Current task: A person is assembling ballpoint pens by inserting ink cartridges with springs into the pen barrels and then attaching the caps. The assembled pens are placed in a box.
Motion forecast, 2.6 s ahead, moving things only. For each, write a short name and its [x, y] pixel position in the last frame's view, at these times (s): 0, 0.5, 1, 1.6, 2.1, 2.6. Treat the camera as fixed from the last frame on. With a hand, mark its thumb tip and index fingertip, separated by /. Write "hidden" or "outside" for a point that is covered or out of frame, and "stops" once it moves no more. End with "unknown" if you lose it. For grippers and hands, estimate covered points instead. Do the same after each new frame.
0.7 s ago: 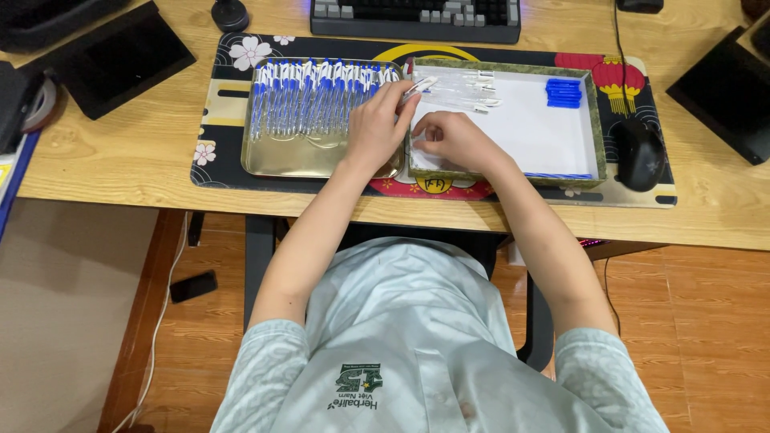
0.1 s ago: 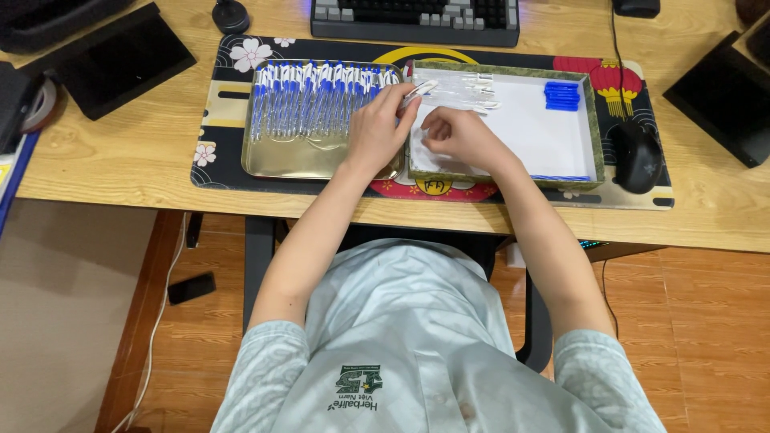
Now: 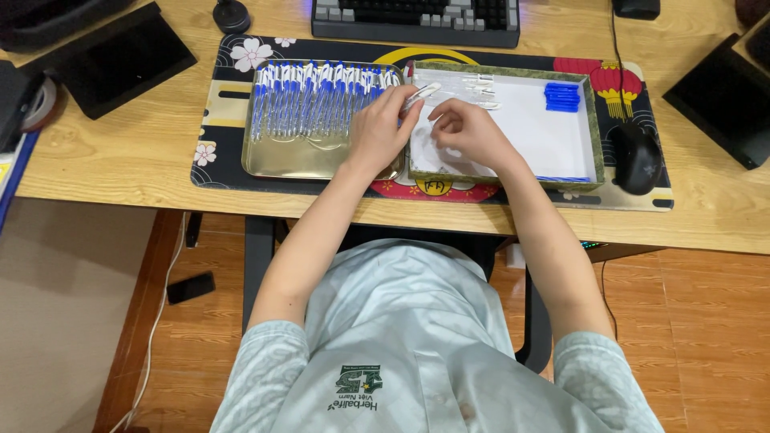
clear pen barrel with white label: [419, 95] [430, 108] [432, 110] [436, 110] [429, 104] [430, 104]
left hand: [423, 105]/[419, 94] [427, 116]/[427, 105] [428, 118]/[431, 108] [433, 119]/[434, 110] [432, 114]/[431, 104] [432, 113]/[432, 104]
right hand: [437, 140]/[430, 119] [460, 108]/[452, 97] [462, 111]/[456, 102] [461, 119]/[456, 106] [543, 182]/[538, 177] [546, 180]/[545, 178]

